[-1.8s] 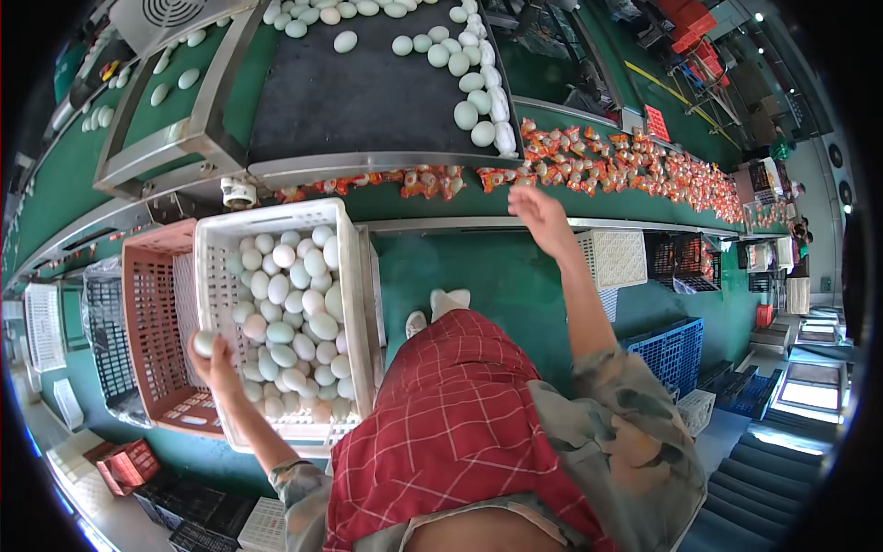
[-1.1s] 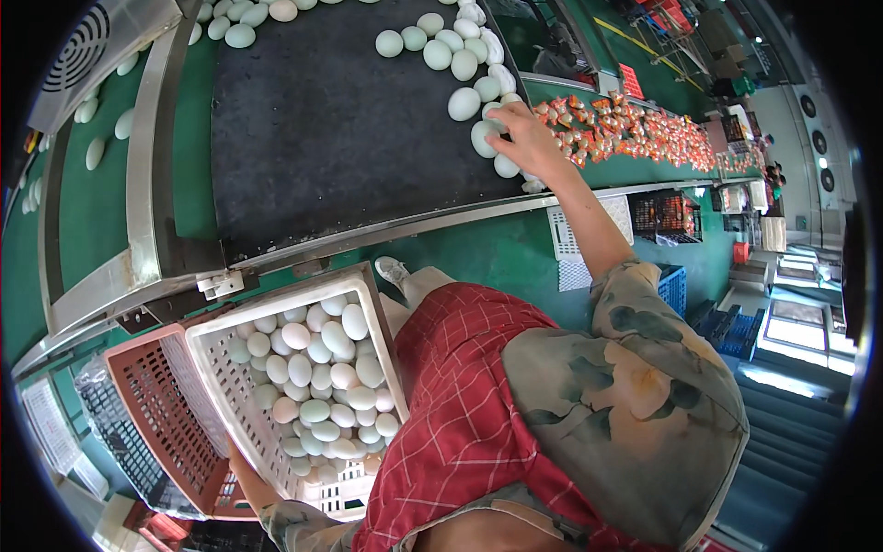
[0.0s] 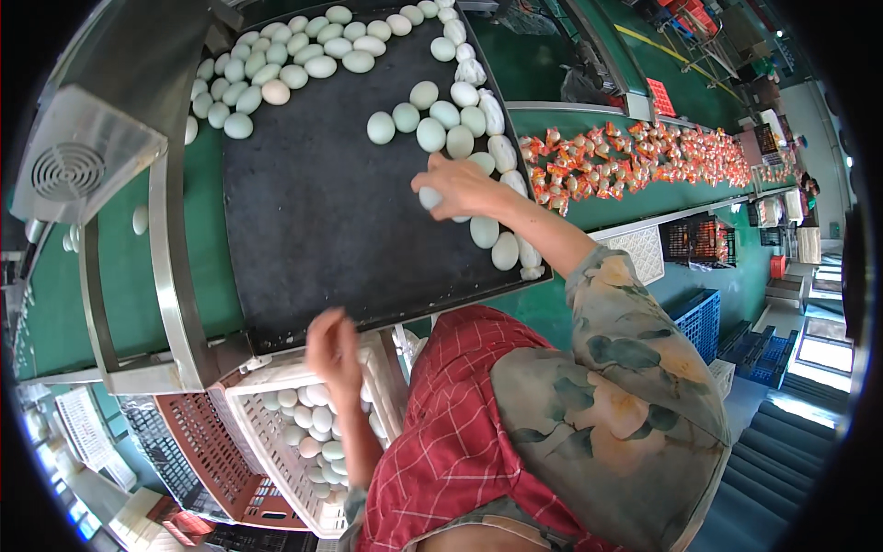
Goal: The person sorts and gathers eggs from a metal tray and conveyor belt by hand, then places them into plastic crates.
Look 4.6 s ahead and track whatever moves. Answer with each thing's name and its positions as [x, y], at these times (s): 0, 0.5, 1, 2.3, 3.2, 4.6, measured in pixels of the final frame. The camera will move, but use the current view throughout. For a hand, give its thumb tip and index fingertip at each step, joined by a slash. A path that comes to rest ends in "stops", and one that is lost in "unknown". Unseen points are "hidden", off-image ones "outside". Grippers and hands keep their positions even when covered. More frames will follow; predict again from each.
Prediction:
small pale egg: [430, 197] [378, 230] [397, 236] [370, 241] [338, 288] [323, 317]
large pale green egg: [430, 134] [397, 122] [395, 196] [345, 224] [310, 274] [301, 313]
pale green egg: [444, 115] [444, 115] [444, 115] [405, 142] [405, 128] hidden
left hand: [343, 324]/[336, 310] [379, 214]/[382, 209] [378, 209]/[402, 208] [322, 252]/[356, 208] [301, 303]/[317, 260] [296, 341]/[307, 300]
right hand: [442, 211]/[421, 190] [408, 139]/[385, 109] [410, 216]/[372, 182] [408, 159]/[399, 123] [397, 216]/[369, 187] [250, 96]/[241, 83]

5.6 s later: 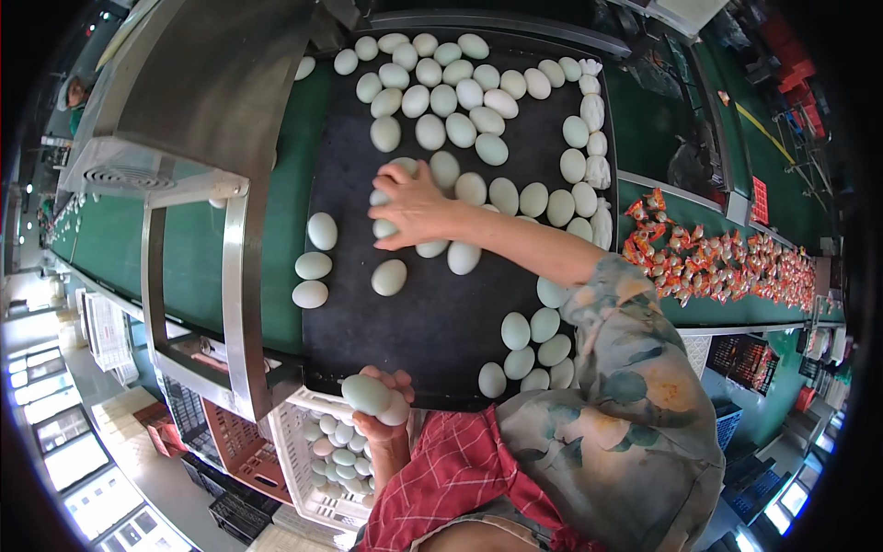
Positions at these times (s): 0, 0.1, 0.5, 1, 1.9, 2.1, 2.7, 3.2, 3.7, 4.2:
small pale egg: [393, 408] [392, 411] [392, 424] [401, 422] [375, 454] [384, 440] [400, 443] [241, 468] hidden hidden
large pale green egg: [366, 393] [367, 397] [363, 414] [375, 408] [343, 448] [352, 433] [374, 430] [216, 459] hidden hidden
pale green egg: hidden hidden hidden hidden [398, 140] [382, 206] [410, 414] [228, 451] hidden hidden
left hand: [350, 422]/[371, 372] [352, 425]/[372, 374] [351, 442]/[364, 390] [356, 437]/[378, 381] [333, 474]/[338, 425] [337, 460]/[350, 409] [350, 450]/[390, 418] [215, 468]/[215, 452] [206, 375]/[205, 377] [201, 402]/[195, 395]
right hand: [386, 247]/[380, 217] [417, 252]/[395, 224] [455, 80]/[468, 63] [438, 214]/[433, 180] [404, 153]/[381, 142] [384, 226]/[365, 200] [470, 301]/[452, 266] [500, 256]/[486, 224] [562, 260]/[565, 227] [565, 291]/[579, 259]

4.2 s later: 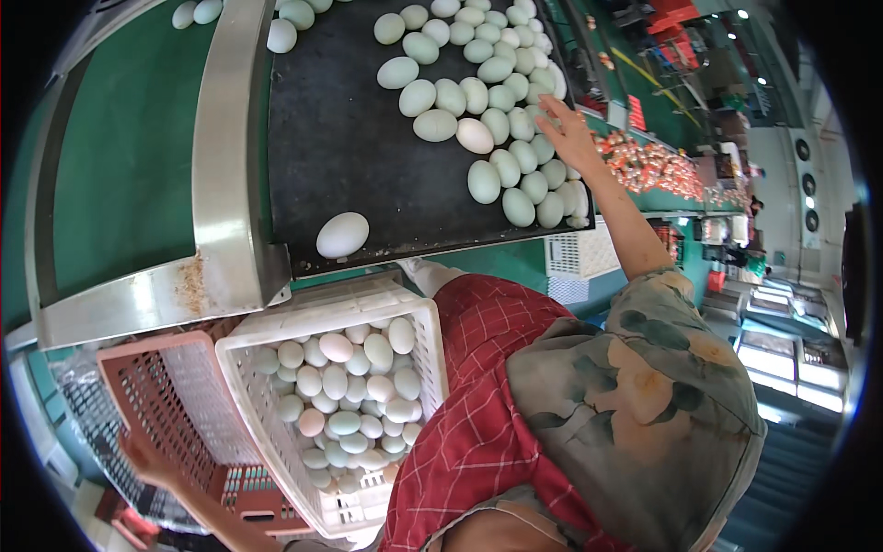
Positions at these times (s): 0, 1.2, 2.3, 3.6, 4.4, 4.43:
pale blue egg: hidden [550, 130] [500, 248] hidden hidden hidden
pale blue egg: hidden hidden hidden [498, 94] [476, 98] [474, 100]
pale green egg: [495, 126] [495, 126] [495, 126] [495, 126] [468, 132] [467, 133]
pale green egg: [397, 72] [397, 72] [397, 72] [397, 72] [380, 107] [381, 108]
left hand: [134, 436]/[123, 429] [130, 472]/[117, 478] [495, 295]/[442, 222] [173, 431]/[156, 423] [454, 118]/[444, 83] [453, 120]/[443, 84]
right hand: [538, 121]/[541, 97] [537, 130]/[543, 108] [497, 279]/[486, 223] [495, 140]/[499, 89] [461, 154]/[461, 98] [461, 155]/[460, 102]

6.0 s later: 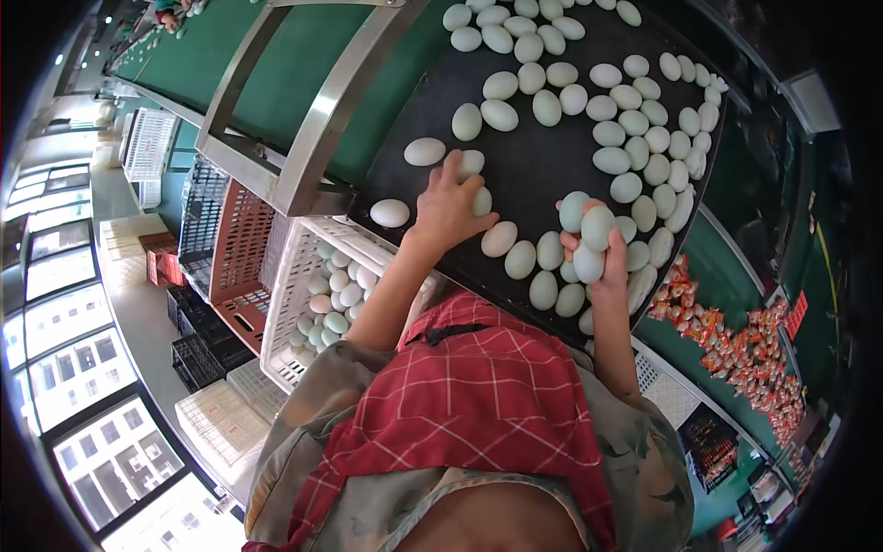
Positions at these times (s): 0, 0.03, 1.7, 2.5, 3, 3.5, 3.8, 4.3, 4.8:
pinkish egg: [499, 239] [499, 239] [499, 239] [499, 239] [502, 234] [504, 229] [508, 223] [518, 226] [373, 272]
pale blue egg: [575, 211] [575, 211] [303, 232] hidden hidden hidden hidden hidden hidden
pale green egg: [597, 228] [597, 227] [317, 244] hidden hidden hidden hidden hidden hidden
pale green egg: [479, 201] [477, 201] [315, 277] hidden hidden hidden hidden hidden hidden
pale green egg: [469, 164] [468, 164] [301, 268] hidden hidden hidden hidden hidden hidden
pale green egg: [520, 259] [520, 259] [520, 259] [520, 259] [550, 247] [524, 258] [524, 255] [529, 261] [343, 271]
pale blue egg: hidden hidden hidden [619, 235] [619, 235] [619, 235] [620, 210] [601, 194] [446, 202]
pale blue-green egg: hidden hidden hidden [613, 264] [613, 264] [556, 258] [568, 233] [574, 205] [513, 189]
left hand: [493, 223]/[483, 186] [490, 222]/[481, 184] [319, 289]/[312, 274] [438, 286]/[445, 262] [547, 263]/[565, 240] [523, 274]/[534, 240] [523, 271]/[534, 239] [528, 278]/[531, 247] [299, 273]/[361, 267]
right hand: [619, 227]/[584, 208] [618, 225]/[583, 208] [330, 247]/[324, 238] [542, 283]/[544, 274] [619, 273]/[640, 248] [550, 281]/[556, 239] [556, 252]/[572, 216] [560, 220]/[578, 192] [565, 174]/[482, 170]

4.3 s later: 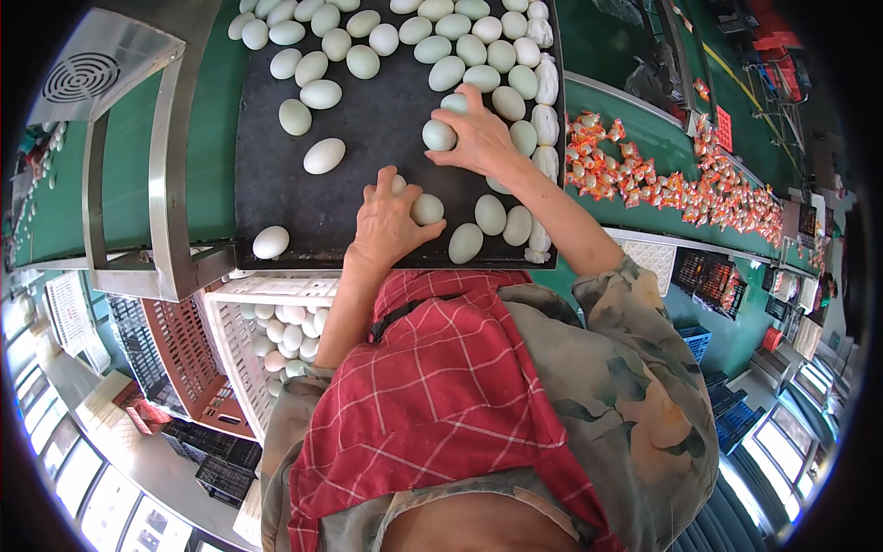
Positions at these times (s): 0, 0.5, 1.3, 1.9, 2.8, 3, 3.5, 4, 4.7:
pinkish egg: [396, 184] [273, 305] [240, 380] [225, 385] hidden hidden hidden hidden hidden
pale green egg: [426, 210] [252, 321] [232, 359] hidden hidden hidden hidden hidden hidden
small pale egg: hidden [289, 346] [256, 394] [256, 394] hidden hidden hidden hidden hidden
pale blue egg: [454, 106] [285, 200] hidden hidden hidden hidden hidden hidden hidden
pale blue-green egg: [440, 134] [345, 148] [213, 305] [182, 335] [276, 306] hidden hidden hidden hidden
pale blue egg: hidden [384, 195] [235, 303] [201, 334] hidden hidden hidden hidden hidden
pale green egg: hidden hidden hidden hidden hidden [494, 251] [519, 220] [497, 184] [444, 213]
left hand: [435, 226]/[420, 196] [221, 344]/[266, 306] [234, 358]/[234, 363] [201, 357]/[182, 351] [291, 305]/[265, 297] [293, 299]/[272, 294] [511, 235]/[520, 190] [486, 171]/[501, 161] [428, 178]/[443, 178]
right hand: [435, 155]/[439, 120] [391, 103]/[309, 149] [220, 318]/[216, 294] [173, 330]/[181, 331] [363, 261]/[362, 267] [484, 227]/[484, 213] [569, 164]/[570, 145] [546, 181]/[547, 157] [527, 183]/[531, 127]

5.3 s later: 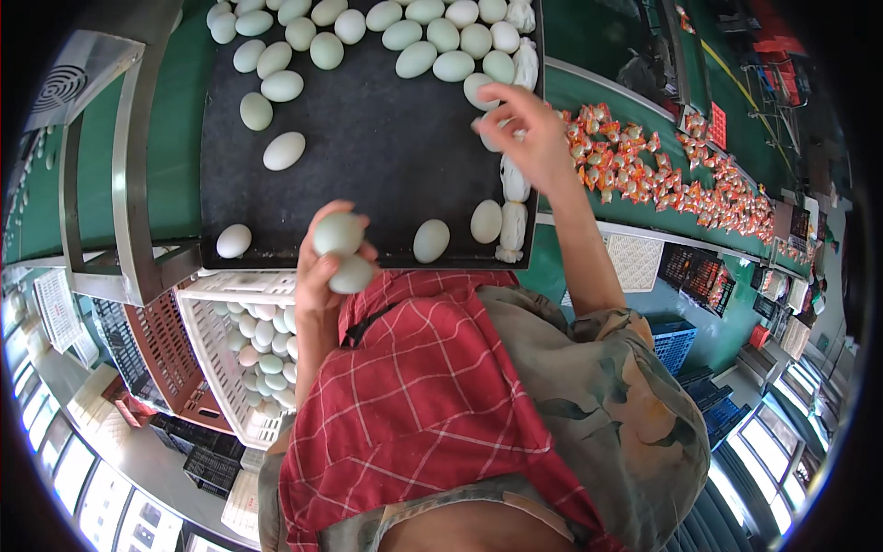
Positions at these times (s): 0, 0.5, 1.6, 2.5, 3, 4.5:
pale green egg: [350, 273] [345, 279] [353, 264] [332, 271] [331, 274] [302, 411]
pale green egg: [338, 235] [329, 244] [317, 233] [303, 240] [303, 243] [313, 398]
pale blue-green egg: [498, 66] [443, 69] [372, 210] [351, 226] [349, 231] hidden
pale green egg: hidden hidden [482, 73] [481, 84] [497, 106] [190, 329]
pale green egg: [493, 134] [493, 134] [493, 134] [493, 134] [470, 136] hidden
left hand: [331, 261]/[345, 202] [307, 273]/[342, 209] [268, 255]/[340, 210] [263, 254]/[324, 228] [260, 257]/[323, 233] [314, 395]/[305, 397]
right hand: [479, 135]/[481, 95] [440, 98]/[435, 65] [385, 238]/[364, 191] [510, 76]/[472, 64] [489, 149]/[466, 131] [176, 341]/[166, 333]

